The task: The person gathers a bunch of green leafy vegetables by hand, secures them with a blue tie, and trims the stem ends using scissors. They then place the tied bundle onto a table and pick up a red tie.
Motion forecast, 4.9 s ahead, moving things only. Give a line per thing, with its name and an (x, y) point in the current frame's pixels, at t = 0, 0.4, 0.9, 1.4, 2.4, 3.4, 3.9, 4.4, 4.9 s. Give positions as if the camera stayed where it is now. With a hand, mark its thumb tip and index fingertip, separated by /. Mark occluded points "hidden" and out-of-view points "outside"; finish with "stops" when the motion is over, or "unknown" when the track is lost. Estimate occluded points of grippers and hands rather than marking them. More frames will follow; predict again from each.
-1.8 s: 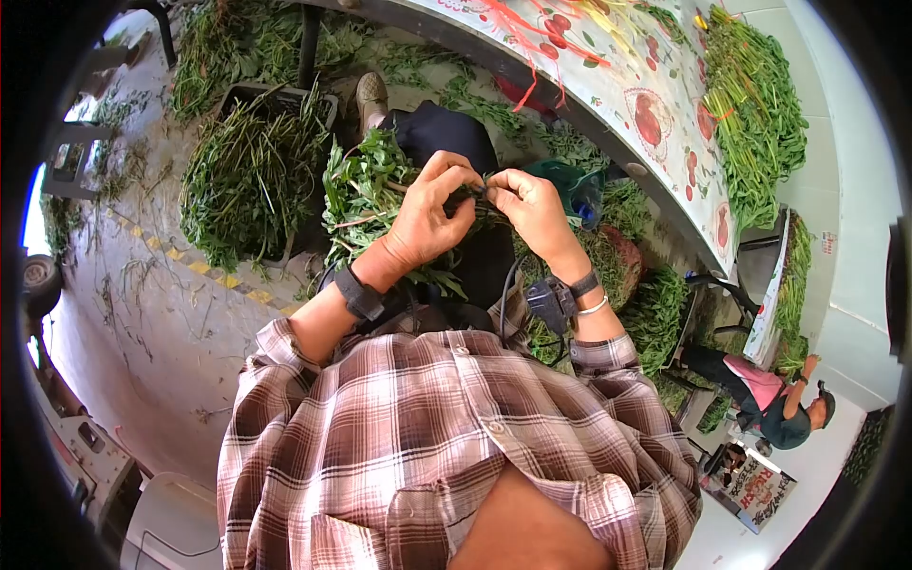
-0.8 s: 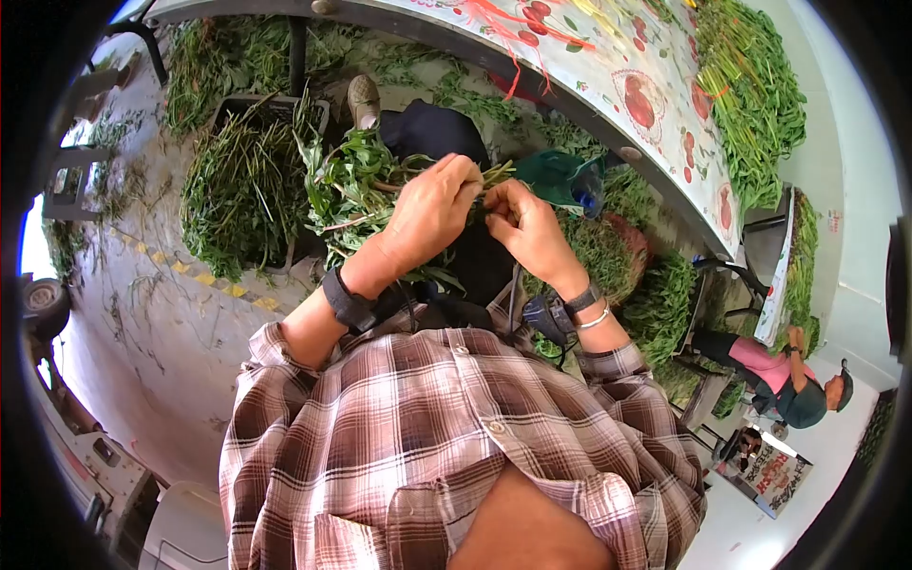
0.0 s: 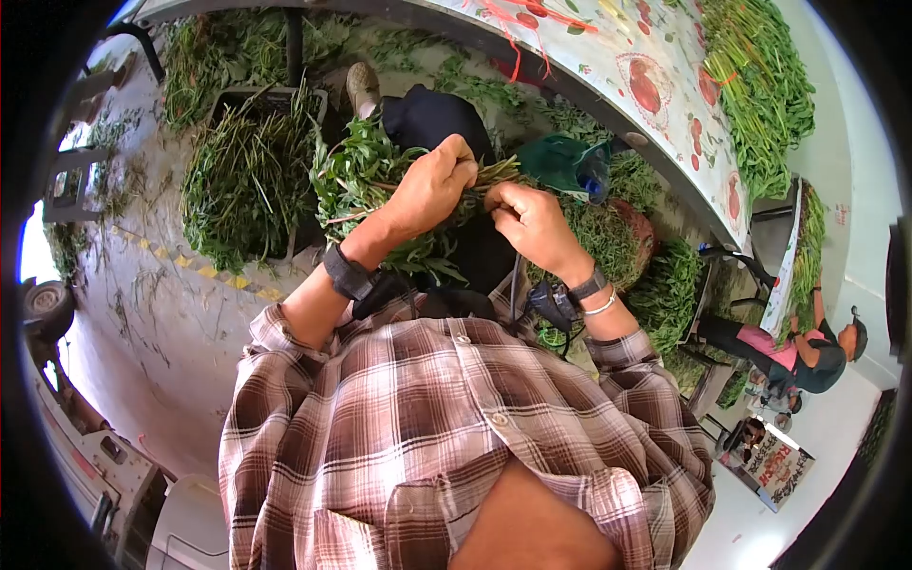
left hand: (472, 164)/(463, 166) (471, 182)/(479, 177) (470, 199)/(474, 187) (466, 201)/(480, 189) (479, 200)/(477, 192) (478, 203)/(474, 193) (476, 198)/(478, 190) (473, 198)/(475, 189) (465, 200)/(463, 182)
right hand: (500, 212)/(494, 205) (500, 216)/(492, 210) (497, 213)/(490, 204) (497, 212)/(492, 202) (497, 211)/(492, 202) (498, 197)/(499, 191) (493, 212)/(494, 192) (491, 212)/(495, 204) (492, 196)/(487, 180)

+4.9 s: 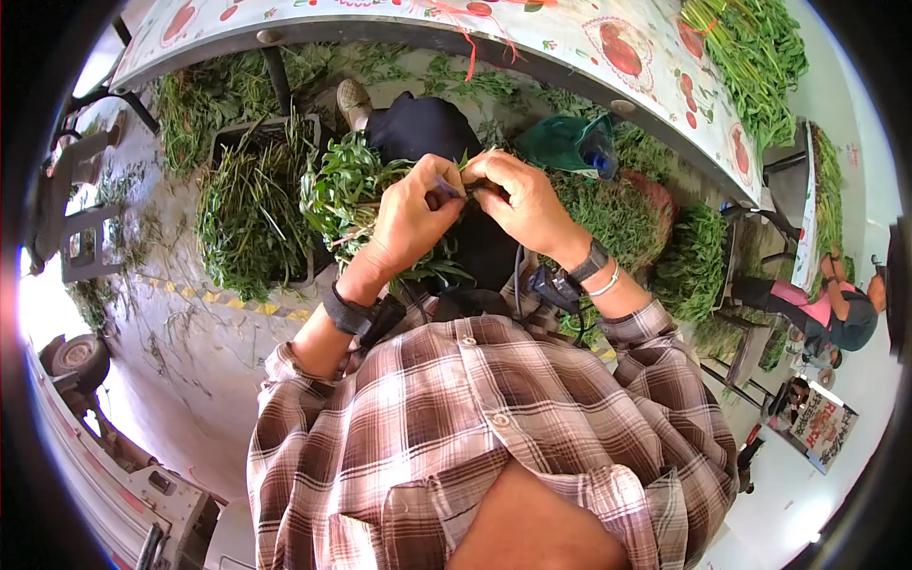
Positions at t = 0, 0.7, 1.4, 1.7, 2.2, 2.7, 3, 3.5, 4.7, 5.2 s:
bunch of green leafy vegetables: (363, 199) (370, 189) (369, 190) (368, 191) (368, 191) (371, 189) (371, 188) (378, 190) (375, 197) (264, 213)
blue tie: (459, 191) (464, 177) (464, 178) (463, 179) (467, 179) (471, 183) (476, 186) (454, 240) (311, 208) hidden
bunch of red and yellow ties: (453, 10) (453, 10) (453, 10) (453, 10) (453, 10) (453, 10) (453, 10) (453, 10) (453, 10) outside
left hand: (457, 200)/(451, 184) (458, 181)/(454, 173) (456, 184)/(447, 173) (454, 186)/(450, 175) (455, 185)/(450, 176) (448, 192)/(453, 190) (442, 202)/(453, 202) (464, 216)/(459, 148) (399, 186)/(380, 153) (227, 218)/(228, 200)
right hand: (482, 193)/(473, 178) (478, 184)/(472, 172) (477, 182)/(473, 173) (475, 188)/(470, 179) (482, 181)/(480, 174) (495, 180)/(492, 175) (497, 180)/(497, 176) (531, 154)/(529, 146) (509, 123)/(509, 78) outside

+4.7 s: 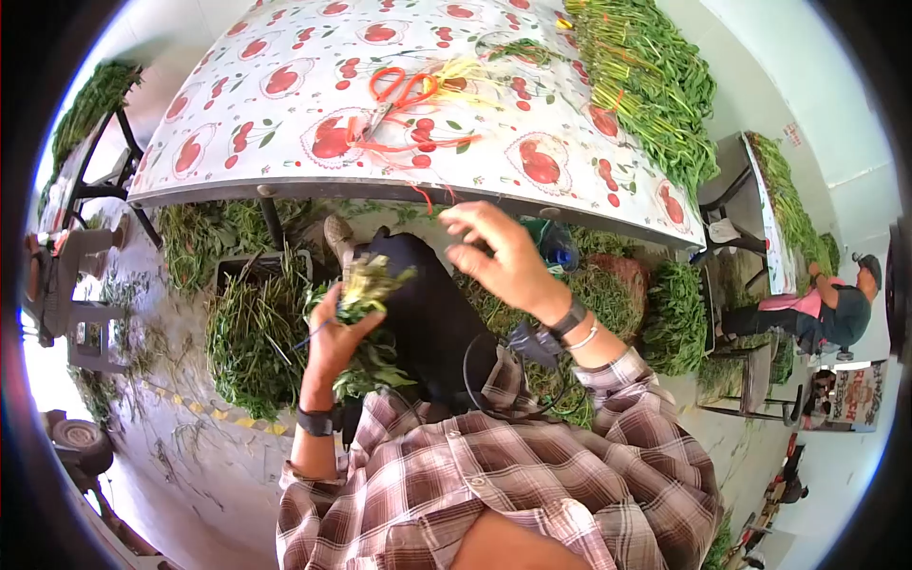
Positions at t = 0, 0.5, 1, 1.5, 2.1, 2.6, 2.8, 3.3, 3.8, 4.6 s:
bunch of green leafy vegetables: (363, 325) (275, 339) (277, 344) (284, 340) (289, 342) (298, 333) (294, 336) (297, 342) (297, 339) (353, 332)
orange-handled scissors: (395, 94) (395, 94) (395, 94) (395, 94) (395, 94) (395, 94) (395, 94) (434, 56) (466, 54) (554, 147)
bunch of red and yellow ties: (422, 117) (410, 113) (415, 107) (442, 91) (480, 71) (578, 69) (569, 69) (593, 86) stops
left hand: (381, 314)/(363, 289) (245, 340)/(243, 325) (249, 344)/(246, 332) (261, 336)/(257, 324) (268, 338)/(261, 325) (279, 330)/(271, 317) (281, 331)/(272, 318) (279, 338)/(267, 323) (279, 336)/(267, 321) (369, 315)/(346, 289)
right hand: (451, 256)/(445, 220) (435, 108)/(434, 102) (392, 142)/(396, 136) (452, 92)/(451, 90) (482, 70)/(481, 70) (580, 69)/(586, 75) (566, 56)/(571, 58) (445, 67)/(434, 56) (476, 72)/(474, 55) (582, 158)/(568, 158)

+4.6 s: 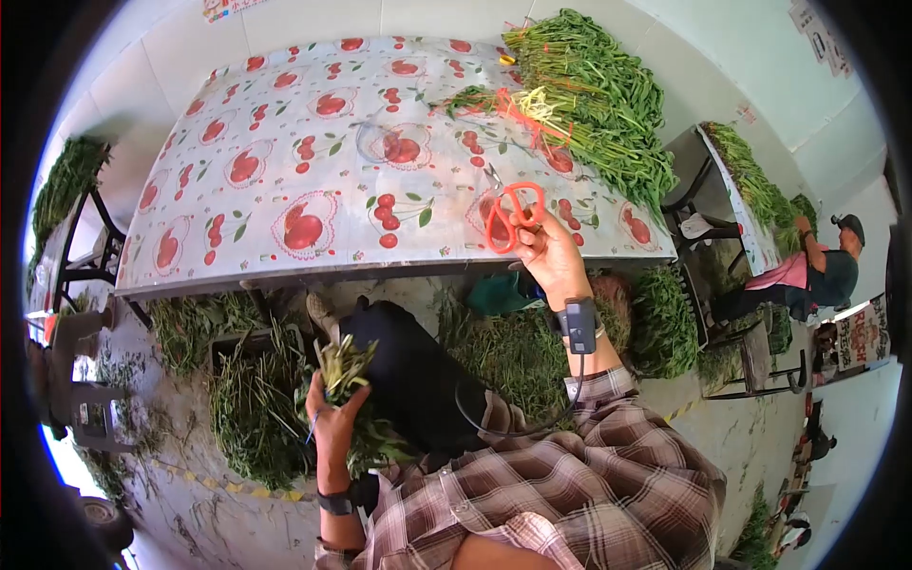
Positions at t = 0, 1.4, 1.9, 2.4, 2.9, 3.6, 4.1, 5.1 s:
bunch of green leafy vegetables: (353, 406) (386, 384) (380, 379) (380, 379) (385, 381) stops
blue tie: (312, 425) (393, 360) (371, 356) (375, 358) (390, 361) (386, 360) (395, 355) (393, 355)
orange-handled scissors: (509, 211) (481, 359) (482, 351) (450, 356) (452, 354) (443, 348) (442, 343) (454, 350)
left hand: (365, 389)/(340, 368) (410, 353)/(394, 339) (386, 344)/(380, 335) (395, 350)/(385, 338) (410, 359)/(398, 339) (406, 367)/(401, 347) stops
right hand: (539, 209)/(526, 211) (479, 395)/(477, 344) (472, 379)/(474, 340) (442, 382)/(441, 342) (442, 375)/(449, 347) (433, 366)/(444, 337) (434, 361)/(440, 326) (450, 377)/(453, 332)

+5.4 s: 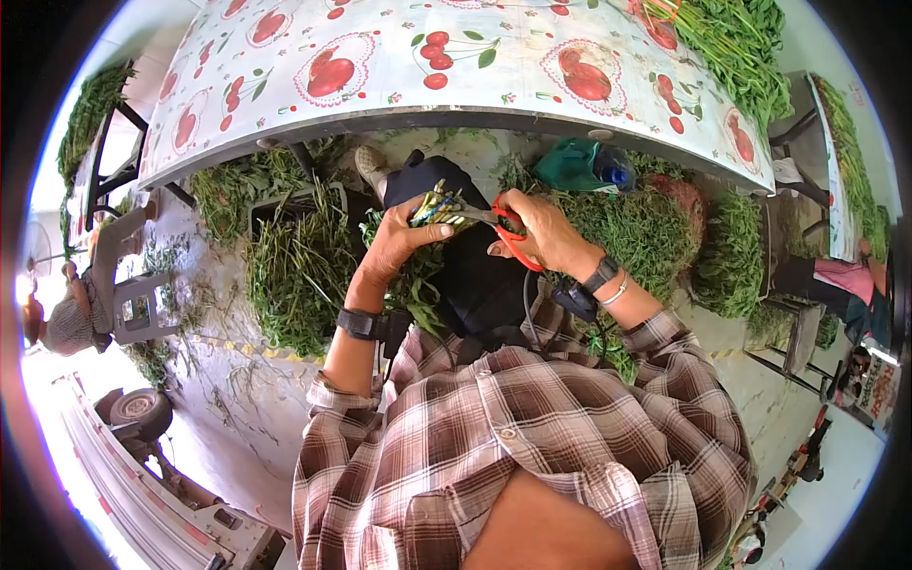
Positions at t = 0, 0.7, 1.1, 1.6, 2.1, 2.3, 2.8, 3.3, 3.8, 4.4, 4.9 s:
bunch of green leafy vegetables: (420, 254) (421, 253) (422, 252) (415, 261) (417, 265) (419, 262) (421, 265) (423, 266) (405, 284) (410, 279) (396, 279)
blue tie: (428, 221) (417, 221) (412, 220) (409, 230) (415, 234) (417, 231) (421, 236) (423, 238) (394, 272) (407, 270) (399, 274)
orange-handled scissors: (504, 228) (507, 230) (499, 224) (517, 225) (503, 229) (501, 227) (507, 226) (501, 223) (503, 226) (481, 245) (504, 222)
left hand: (453, 230)/(450, 209) (452, 229)/(450, 210) (449, 230)/(446, 213) (438, 242)/(437, 220) (443, 248)/(442, 220) (447, 248)/(446, 221) (450, 250)/(450, 223) (454, 252)/(453, 226) (427, 276)/(417, 235) (433, 276)/(425, 238) (417, 272)/(412, 238)
right hand: (492, 253)/(502, 209) (494, 245)/(513, 218) (482, 244)/(507, 213) (500, 247)/(510, 212) (483, 258)/(495, 221) (480, 251)/(499, 220) (491, 246)/(516, 221) (485, 239)/(503, 210) (494, 243)/(512, 217) (475, 251)/(490, 231) (490, 234)/(510, 218)

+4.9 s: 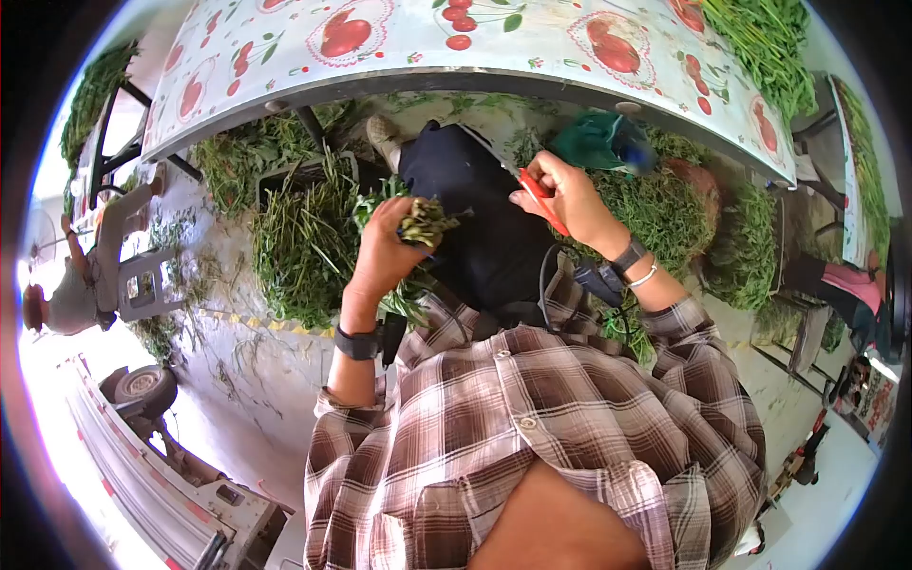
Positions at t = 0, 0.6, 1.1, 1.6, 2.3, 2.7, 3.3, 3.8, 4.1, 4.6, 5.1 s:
bunch of green leafy vegetables: (410, 248) (375, 263) (387, 264) (397, 266) (398, 253) (366, 247) (344, 249) (349, 254) (347, 258) (349, 263) (308, 272)
blue tie: (413, 242) (349, 260) (369, 248) (389, 249) (394, 238) (371, 278) (358, 301) (357, 312) (345, 308) (336, 305) (259, 303)
orange-handled scissors: (530, 190) (452, 212) (454, 210) (472, 210) (512, 149) (538, 20) (481, 14) stops
left hand: (433, 241)/(428, 206) (399, 241)/(383, 204) (417, 239)/(403, 208) (433, 247)/(423, 212) (428, 238)/(415, 194) (408, 254)/(379, 212) (394, 259)/(349, 211) (393, 265)/(348, 216) (382, 268)/(341, 214) (371, 271)/(337, 212) (268, 276)/(270, 215)
right hand: (511, 203)/(532, 188) (463, 254)/(463, 187) (466, 236)/(474, 181) (481, 238)/(493, 188) (494, 166)/(517, 122) (551, 23)/outside (444, 154)/(428, 96) (374, 275)/(368, 243) (383, 250)/(358, 230) (362, 204)/(352, 198) (368, 247)/(338, 153)

